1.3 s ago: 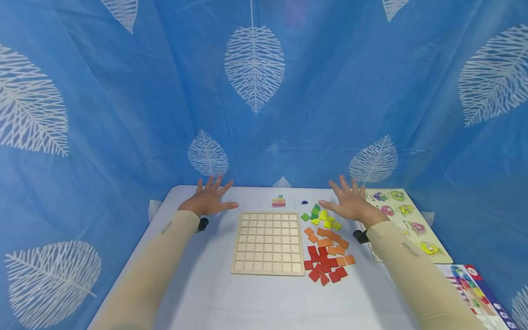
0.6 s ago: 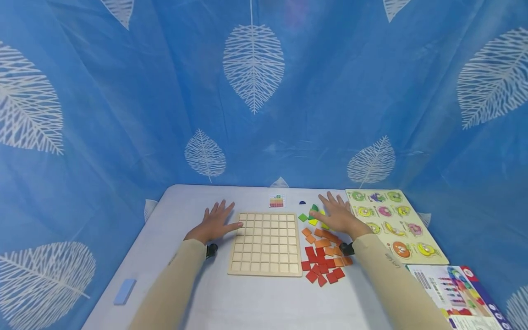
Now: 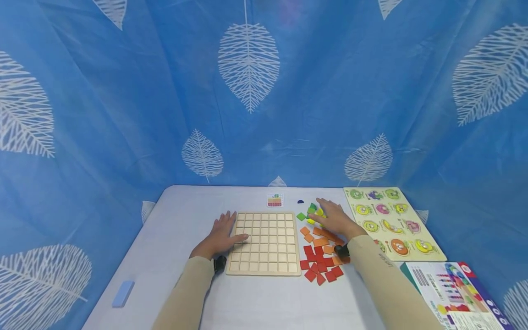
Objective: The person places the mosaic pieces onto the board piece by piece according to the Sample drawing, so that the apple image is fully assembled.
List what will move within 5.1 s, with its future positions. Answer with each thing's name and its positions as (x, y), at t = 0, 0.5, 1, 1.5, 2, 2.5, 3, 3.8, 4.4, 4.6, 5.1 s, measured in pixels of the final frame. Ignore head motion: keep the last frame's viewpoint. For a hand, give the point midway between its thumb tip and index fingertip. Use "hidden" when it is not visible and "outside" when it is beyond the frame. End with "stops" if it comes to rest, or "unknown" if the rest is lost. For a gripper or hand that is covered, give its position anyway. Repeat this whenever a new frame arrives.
dark green quarter-circle tile: (313, 206) (313, 206) (313, 206) (312, 206) (311, 206) (311, 207) (312, 207) (309, 207) (299, 206) (297, 208) (287, 211)
right hand: (316, 208) (314, 206) (315, 205) (314, 208) (312, 209) (310, 209) (312, 211) (310, 208) (301, 207) (299, 208) (289, 211)

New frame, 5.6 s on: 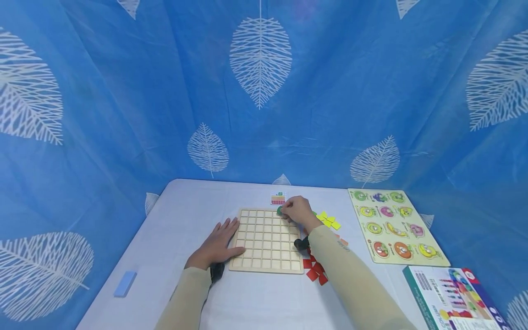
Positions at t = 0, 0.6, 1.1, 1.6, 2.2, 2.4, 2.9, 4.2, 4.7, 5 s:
dark green quarter-circle tile: (280, 211) (271, 213) stops
left hand: (243, 235) (241, 239) (241, 249) stops
right hand: (283, 211) (274, 214) (272, 214) (272, 215) (274, 217) (274, 213) (271, 214) (329, 200) (327, 203) (325, 204)

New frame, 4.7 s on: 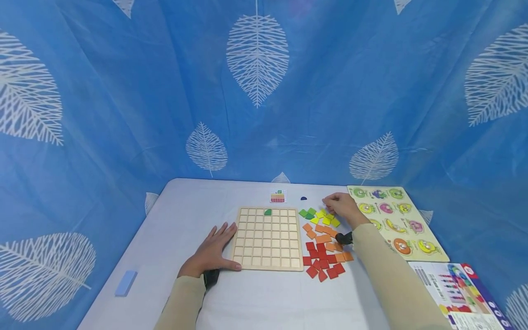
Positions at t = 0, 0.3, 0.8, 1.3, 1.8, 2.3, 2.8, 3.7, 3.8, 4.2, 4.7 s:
light green square tile: (312, 211) (312, 211) (312, 211) (312, 210) (309, 209) (287, 211) (277, 212) stops
right hand: (326, 201) (324, 202) (315, 212) (312, 213) (310, 211) (288, 212) (277, 213) (285, 208) (290, 207) (306, 207) (305, 216)

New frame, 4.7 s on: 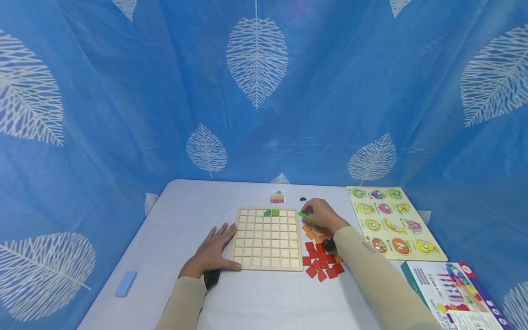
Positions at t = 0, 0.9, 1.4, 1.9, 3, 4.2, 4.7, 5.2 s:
light green square tile: (303, 214) (302, 214) (298, 211) (285, 213) (267, 219) stops
right hand: (304, 217) (303, 216) (299, 212) (288, 214) (270, 221) (269, 221) (274, 219) (268, 220)

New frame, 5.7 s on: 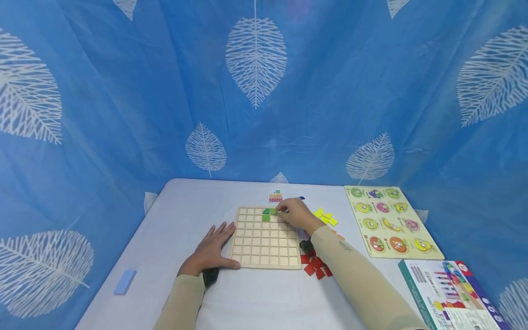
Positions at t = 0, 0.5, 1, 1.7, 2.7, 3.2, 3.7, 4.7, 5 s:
right hand: (278, 214) (305, 210) (311, 215) (304, 217) stops

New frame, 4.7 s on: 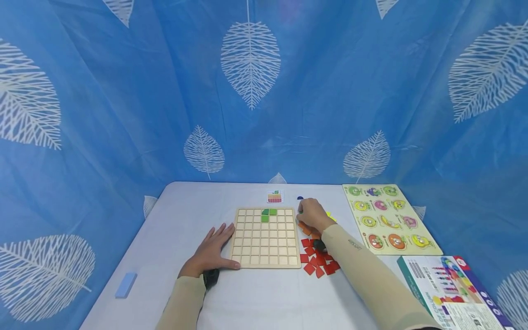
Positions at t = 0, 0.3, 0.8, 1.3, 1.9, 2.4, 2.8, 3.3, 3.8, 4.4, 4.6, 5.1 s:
dark green quarter-circle tile: (299, 214) (299, 213) (282, 216) (273, 216) stops
right hand: (300, 216) (298, 215) (280, 218) (273, 221) (271, 220) (270, 221) (269, 221) (269, 221) (271, 221) (270, 220) (271, 220) (295, 206)

